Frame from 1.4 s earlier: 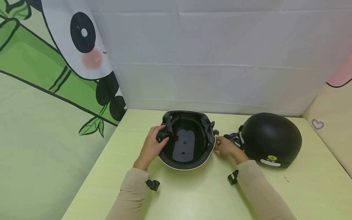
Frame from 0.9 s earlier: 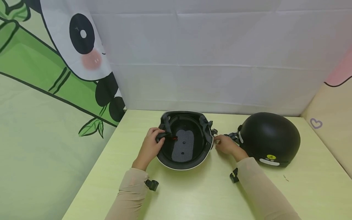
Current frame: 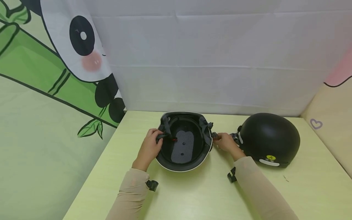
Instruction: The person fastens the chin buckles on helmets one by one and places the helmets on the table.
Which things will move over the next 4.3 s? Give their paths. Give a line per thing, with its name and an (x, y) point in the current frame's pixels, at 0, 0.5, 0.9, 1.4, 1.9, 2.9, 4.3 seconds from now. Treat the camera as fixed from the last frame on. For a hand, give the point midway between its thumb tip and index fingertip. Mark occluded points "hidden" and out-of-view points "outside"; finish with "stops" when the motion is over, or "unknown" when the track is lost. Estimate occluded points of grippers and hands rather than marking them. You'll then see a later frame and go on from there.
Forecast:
left hand: (159, 136) (158, 135) (157, 133) (156, 129) (158, 126) (162, 133) (167, 129)
right hand: (208, 141) (211, 139) (215, 137) (218, 133) (218, 131) (215, 133) (199, 133)

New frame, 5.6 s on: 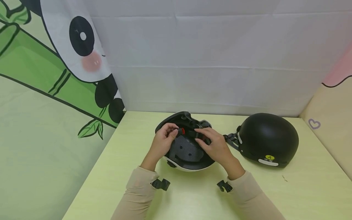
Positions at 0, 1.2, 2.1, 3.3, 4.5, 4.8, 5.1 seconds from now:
left hand: (174, 130) (176, 132) (177, 136) (180, 142) (140, 141) (141, 142) (142, 144)
right hand: (190, 135) (191, 136) (190, 136) (184, 141) (169, 165) (167, 166) (166, 168)

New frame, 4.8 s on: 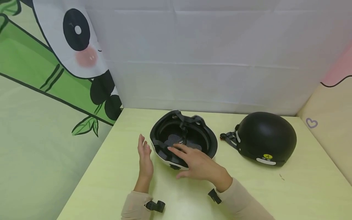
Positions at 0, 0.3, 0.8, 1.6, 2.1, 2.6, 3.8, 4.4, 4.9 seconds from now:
white helmet with black lining: (183, 140) (182, 140) (184, 140) (184, 139) (180, 142) (175, 143) (176, 141) (176, 139) (179, 137)
left hand: (140, 139) (141, 141) (147, 140) (150, 132) (153, 123) (155, 119) (160, 118) (147, 136) (150, 138)
right hand: (167, 162) (166, 164) (169, 162) (168, 158) (168, 151) (169, 146) (178, 140) (184, 137) (188, 135)

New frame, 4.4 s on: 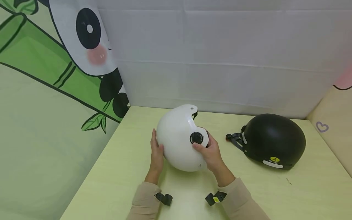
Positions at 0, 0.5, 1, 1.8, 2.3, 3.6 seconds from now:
white helmet with black lining: (181, 138) (185, 136) (183, 135) (188, 135) (187, 138) (191, 136)
left hand: (153, 134) (157, 137) (154, 134) (164, 127) (168, 123) (172, 128)
right hand: (190, 137) (194, 134) (194, 130) (192, 131) (196, 131) (202, 129)

